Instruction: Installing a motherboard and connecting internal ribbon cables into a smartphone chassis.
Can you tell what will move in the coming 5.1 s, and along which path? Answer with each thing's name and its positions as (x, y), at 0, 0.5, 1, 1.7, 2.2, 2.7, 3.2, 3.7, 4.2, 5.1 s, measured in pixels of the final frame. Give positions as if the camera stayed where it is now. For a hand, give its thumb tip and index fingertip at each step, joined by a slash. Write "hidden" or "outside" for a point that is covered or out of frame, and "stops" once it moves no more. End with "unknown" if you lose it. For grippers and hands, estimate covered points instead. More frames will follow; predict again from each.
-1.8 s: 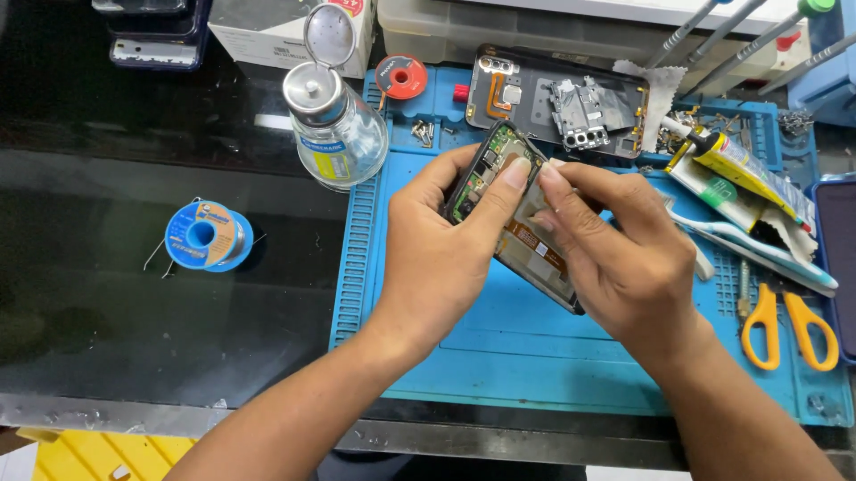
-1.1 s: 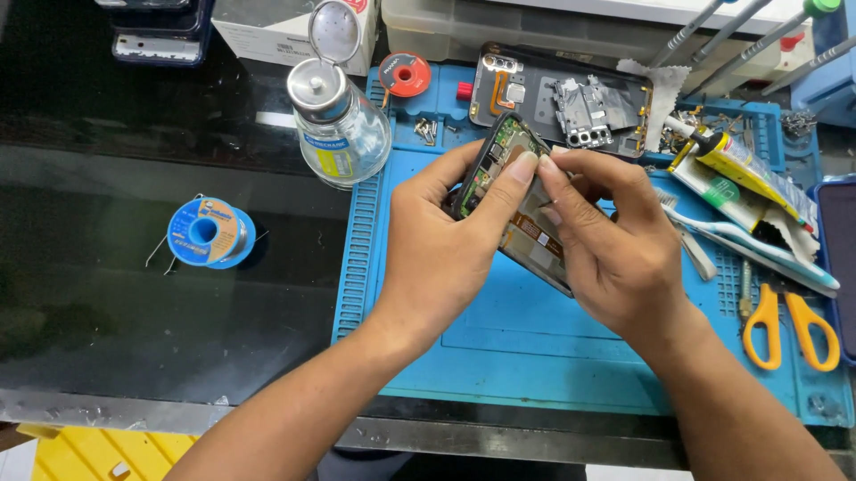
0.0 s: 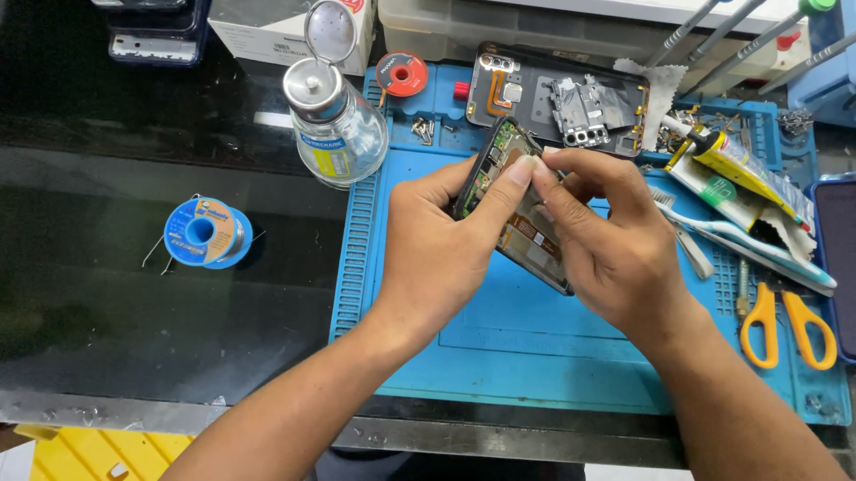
open smartphone chassis with orange ribbon cables: (522, 210) (520, 216) (526, 229) (522, 225) (520, 229) (524, 233) (533, 245) (506, 217) (548, 199) (587, 185)
left hand: (525, 167)/(537, 181) (517, 167)/(523, 205) (527, 167)/(508, 225) (522, 171)/(527, 205) (522, 177)/(526, 211) (528, 170)/(523, 218) (553, 202)/(563, 198) (527, 160)/(509, 144) (556, 221)/(532, 194) (588, 248)/(564, 261)
right hand: (562, 198)/(535, 170) (558, 208)/(533, 177) (560, 214)/(543, 186) (556, 212)/(536, 181) (552, 220)/(535, 185) (567, 224)/(550, 188) (597, 213)/(612, 185) (603, 257)/(575, 232) (585, 203)/(590, 194) (603, 249)/(615, 178)

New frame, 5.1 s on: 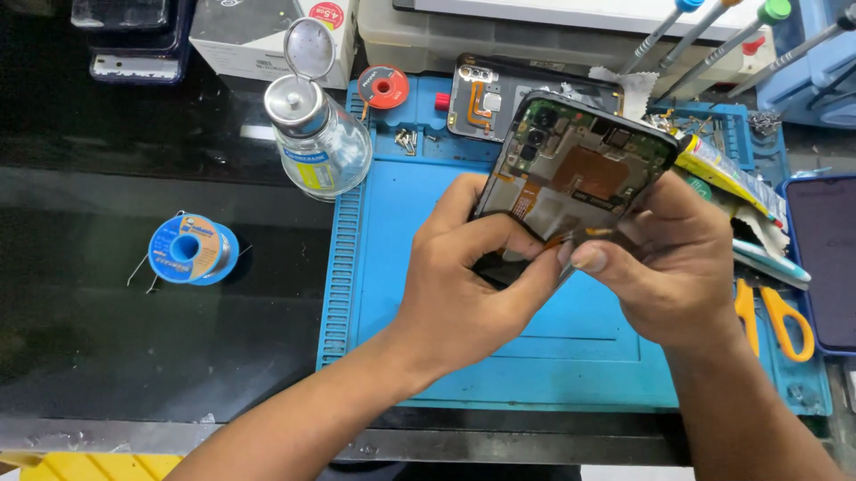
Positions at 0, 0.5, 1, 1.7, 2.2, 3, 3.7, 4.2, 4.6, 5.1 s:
open smartphone chassis with orange ribbon cables: (562, 190) (570, 199) (556, 198) (581, 203) (582, 234) (560, 210) (559, 199) (559, 195) (561, 191) (563, 202)
left hand: (564, 251)/(542, 264) (566, 239)/(564, 238) (555, 233)/(553, 231) (565, 240)/(561, 234) (550, 240)/(540, 249) (537, 212)/(539, 217) (542, 205)/(548, 209) (541, 202)/(546, 206) (547, 207)/(550, 208) (549, 210)/(546, 215)
right hand: (580, 252)/(590, 182) (587, 214)/(589, 177) (570, 241)/(573, 195) (585, 232)/(599, 196) (581, 249)/(585, 212) (556, 222)/(564, 192) (563, 212)/(571, 183) (564, 207)/(571, 180) (572, 206)/(581, 179) (568, 210)/(572, 187)

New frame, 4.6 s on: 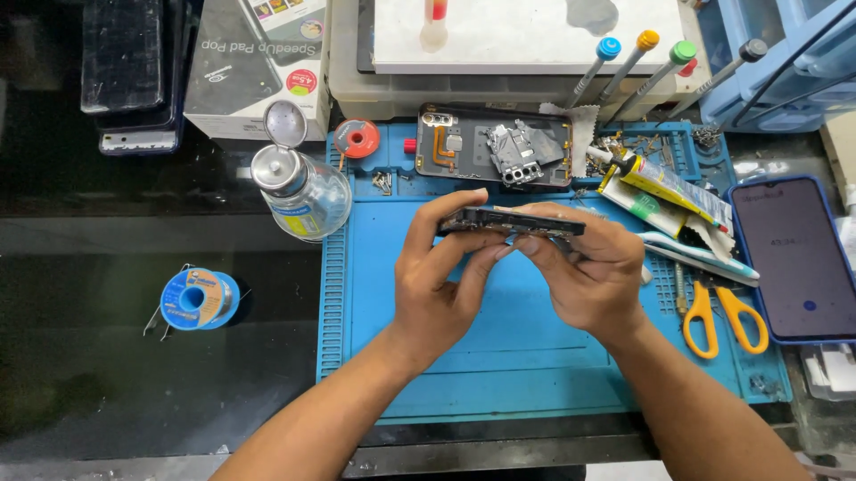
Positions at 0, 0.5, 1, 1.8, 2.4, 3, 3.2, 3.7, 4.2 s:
open smartphone chassis with orange ribbon cables: (511, 224) (512, 235) (514, 221) (505, 223) (498, 230) (503, 235) (503, 233) (502, 240) (507, 246)
left hand: (500, 240)/(502, 241) (502, 243)/(500, 247) (509, 241)/(509, 242) (516, 253)/(480, 199) (506, 247)/(474, 224) (512, 246)/(479, 234) (515, 249)/(480, 230) (515, 253)/(482, 236) (518, 256)/(491, 238)
right hand: (524, 236)/(528, 213) (516, 242)/(516, 224) (529, 234)/(523, 207) (519, 239)/(514, 182) (516, 241)/(505, 194) (522, 226)/(507, 201) (524, 222)/(507, 196) (535, 211)/(511, 194) (536, 213)/(515, 202)

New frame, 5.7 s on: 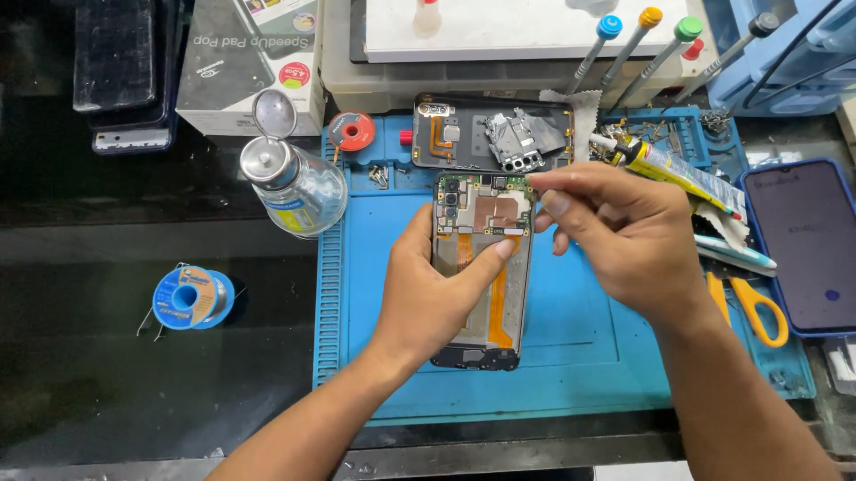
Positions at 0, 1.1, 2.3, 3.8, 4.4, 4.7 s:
open smartphone chassis with orange ribbon cables: (480, 270) (479, 264) (486, 250) (492, 295) (443, 211) (460, 223)
left hand: (507, 242)/(489, 208) (502, 245)/(478, 213) (505, 256)/(475, 242) (464, 251)/(447, 243) (380, 175)/(376, 155) (404, 189)/(400, 171)
right hand: (546, 203)/(534, 182) (538, 210)/(537, 180) (548, 222)/(555, 187) (560, 191)/(550, 164) (686, 142)/(696, 141) (637, 201)/(640, 171)

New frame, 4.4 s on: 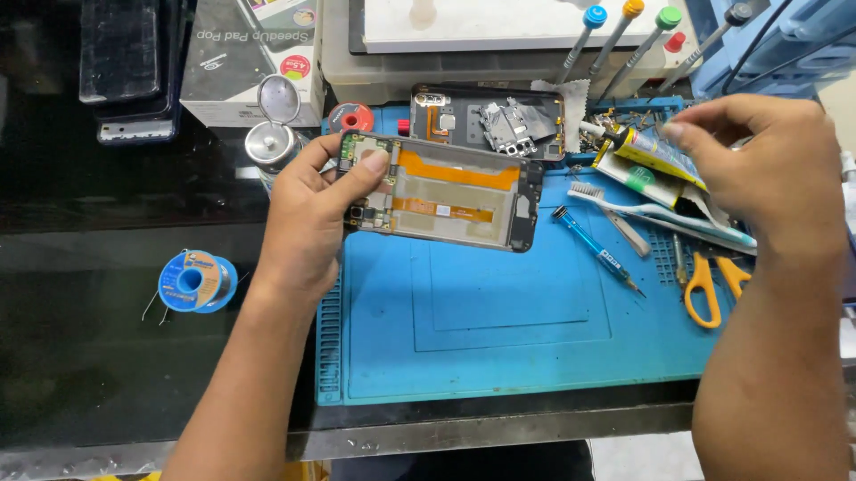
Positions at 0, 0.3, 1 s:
open smartphone chassis with orange ribbon cables: (440, 192) (457, 204) (482, 227)
flat phone battery with green sticker: (641, 176) (636, 173) (663, 127)
left hand: (379, 156)/(376, 139) (403, 171)/(398, 155) (433, 188)/(429, 180)
right hand: (670, 129)/(680, 128) (626, 188)/(628, 160) (702, 123)/(704, 97)

